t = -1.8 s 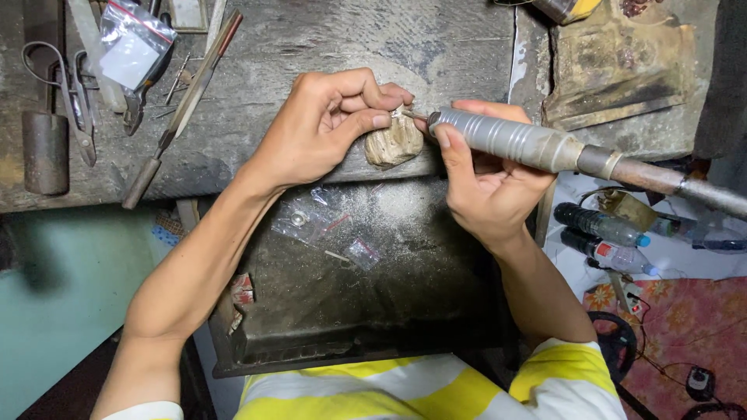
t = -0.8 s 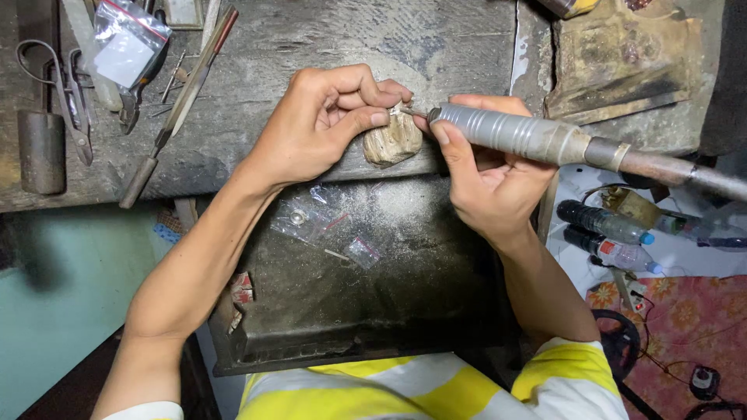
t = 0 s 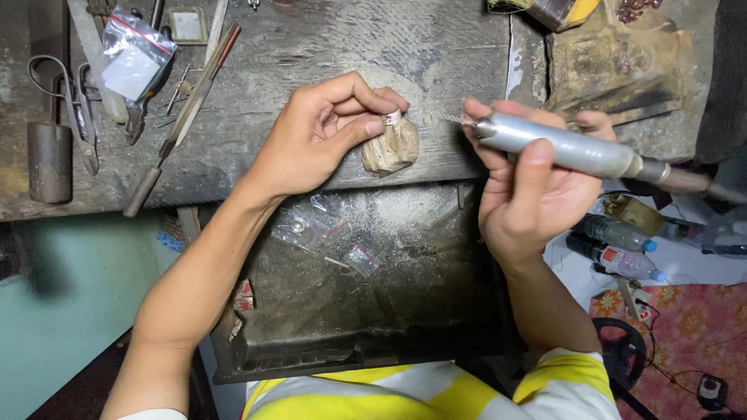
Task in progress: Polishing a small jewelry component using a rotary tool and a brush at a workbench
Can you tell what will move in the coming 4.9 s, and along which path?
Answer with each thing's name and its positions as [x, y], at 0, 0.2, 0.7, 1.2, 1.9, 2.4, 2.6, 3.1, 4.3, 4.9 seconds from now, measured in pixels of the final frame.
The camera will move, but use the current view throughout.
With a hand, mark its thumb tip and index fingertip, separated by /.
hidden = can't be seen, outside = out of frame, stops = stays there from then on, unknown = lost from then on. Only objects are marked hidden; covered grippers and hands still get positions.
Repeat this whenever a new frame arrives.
grey rotary tool handpiece: [563, 149] [530, 153] [517, 154] [513, 157] [517, 165] [505, 159] [504, 157] [505, 154] [515, 128] [511, 138]
left hand: [383, 126]/[386, 118] [385, 128]/[386, 118] [385, 128]/[377, 127] stops
right hand: [537, 143]/[576, 120] [494, 145]/[508, 124] [474, 144]/[499, 124] [451, 139]/[474, 124] [461, 147]/[481, 129] [439, 141]/[477, 128] [437, 139]/[467, 125] [433, 137]/[465, 122] [439, 121]/[454, 113] [432, 125]/[451, 113]

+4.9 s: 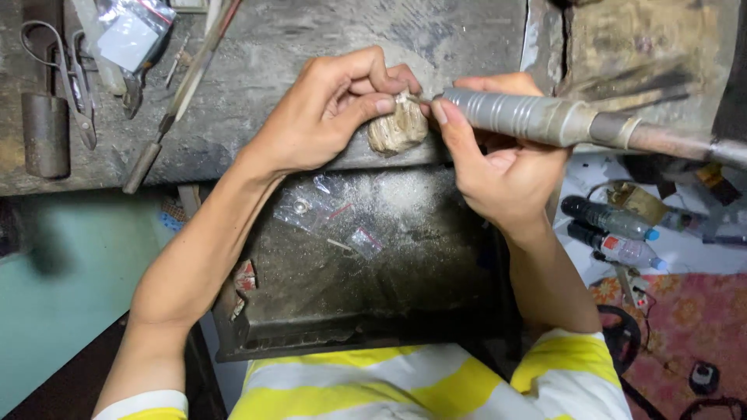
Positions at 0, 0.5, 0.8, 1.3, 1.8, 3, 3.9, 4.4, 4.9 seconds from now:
grey rotary tool handpiece: [528, 118] [535, 140] [527, 138] [521, 135] [519, 142] [578, 111] [548, 136] [534, 139] [531, 135]
left hand: [396, 101]/[382, 105] [394, 103]/[380, 105] [393, 106]/[379, 105] [395, 105]/[381, 107] [395, 105]/[382, 107] [391, 107]/[389, 91] [396, 108]/[397, 99] [395, 105]/[384, 107] [397, 106]/[386, 107]
right hand: [445, 103]/[466, 91] [460, 117]/[479, 102] [457, 116]/[473, 102] [441, 116]/[462, 99] [437, 121]/[457, 103] [548, 93]/[576, 68] [499, 124]/[514, 103] [484, 125]/[512, 105] [456, 116]/[484, 103]

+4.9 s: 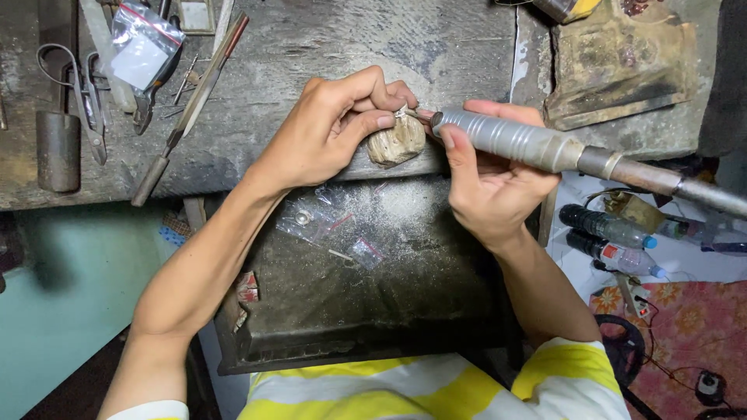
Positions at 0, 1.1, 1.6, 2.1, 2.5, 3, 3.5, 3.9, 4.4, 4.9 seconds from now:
grey rotary tool handpiece: [521, 142] [527, 160] [543, 159] [542, 153] [539, 141] [544, 143] [537, 153] [525, 156] [526, 156] [532, 158]
small silver ring: [402, 113] [399, 108] [384, 91] [383, 91] [389, 104] [398, 109] [401, 110] [400, 111] [397, 110] [394, 102]
left hand: [393, 117]/[382, 119] [392, 115]/[397, 99] [371, 85]/[371, 87] [369, 78]/[365, 87] [383, 98]/[384, 90] [396, 122]/[402, 92] [389, 117]/[395, 111] [386, 118]/[400, 108] [383, 107]/[393, 111] [388, 83]/[409, 94]
right hand: [449, 126]/[475, 113] [468, 138]/[492, 123] [487, 138]/[505, 122] [494, 133]/[512, 118] [494, 127]/[508, 111] [499, 128]/[510, 112] [482, 141]/[504, 120] [474, 145]/[503, 123] [475, 141]/[498, 120] [483, 145]/[504, 123]

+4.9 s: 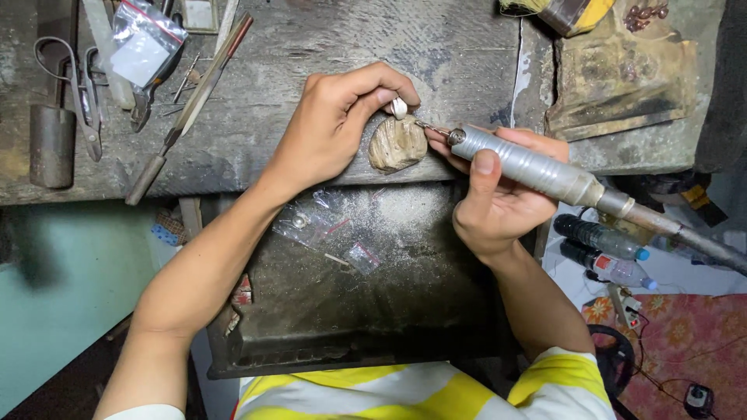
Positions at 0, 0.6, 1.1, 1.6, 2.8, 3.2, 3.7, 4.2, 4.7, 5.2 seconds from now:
grey rotary tool handpiece: [536, 170] [536, 168] [534, 165] [528, 165] [525, 166] [525, 165] [519, 164] [531, 168] [550, 155] [528, 168]
left hand: [392, 89]/[413, 101] [389, 90]/[406, 90] [396, 123]/[406, 114] [395, 122]/[394, 122] stops
right hand: [487, 155]/[508, 134] [488, 154]/[508, 134] [484, 148]/[506, 130] [480, 147]/[503, 132] [457, 141]/[490, 131] [459, 142]/[491, 127] [450, 145]/[487, 126] [466, 147]/[491, 124] [513, 148]/[539, 128] [482, 156]/[504, 138]

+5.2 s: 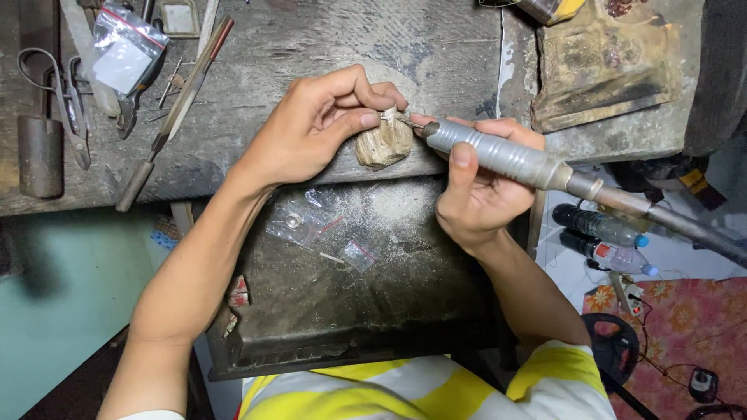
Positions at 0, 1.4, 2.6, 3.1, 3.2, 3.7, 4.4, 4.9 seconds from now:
grey rotary tool handpiece: [510, 157] [498, 166] [506, 164] [500, 161] [498, 160] [497, 154] [496, 153] [502, 163]
right hand: [464, 148]/[486, 129] [434, 145]/[470, 128] [457, 150]/[481, 133] [445, 145]/[475, 128] [438, 141]/[466, 125] [429, 138]/[460, 118] [425, 137]/[459, 117] [436, 141]/[464, 123]

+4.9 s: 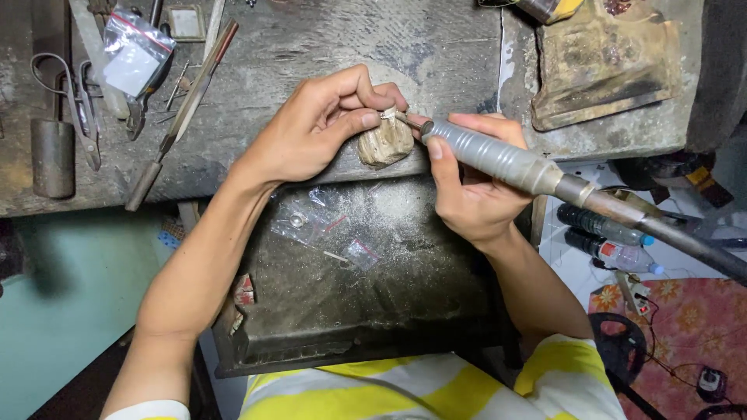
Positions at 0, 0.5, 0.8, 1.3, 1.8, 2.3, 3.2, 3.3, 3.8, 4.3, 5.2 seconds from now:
grey rotary tool handpiece: [502, 160] [492, 159] [494, 154] [494, 153] [501, 154] [494, 144] [581, 111] [574, 99] [559, 75] [523, 93] [477, 83]
small silver ring: [389, 113] [387, 113] [387, 114] [387, 115] [389, 112] [388, 114] [388, 111] [387, 111] [386, 110] [385, 109] [371, 111]
left hand: [380, 116]/[372, 119] [379, 117]/[371, 120] [379, 116]/[369, 121] [381, 117]/[367, 119] [380, 116]/[371, 117] [378, 117]/[374, 117] [377, 118]/[376, 117] [376, 119]/[375, 117] [375, 119]/[375, 115] [373, 117]/[376, 115] [364, 96]/[374, 81]
right hand: [437, 139]/[464, 120] [422, 140]/[462, 121] [423, 136]/[451, 117] [421, 137]/[448, 115] [433, 135]/[456, 115] [418, 130]/[443, 111] [526, 92]/[539, 60] [524, 88]/[523, 56] [544, 66]/[513, 50] [518, 87]/[498, 77] outside

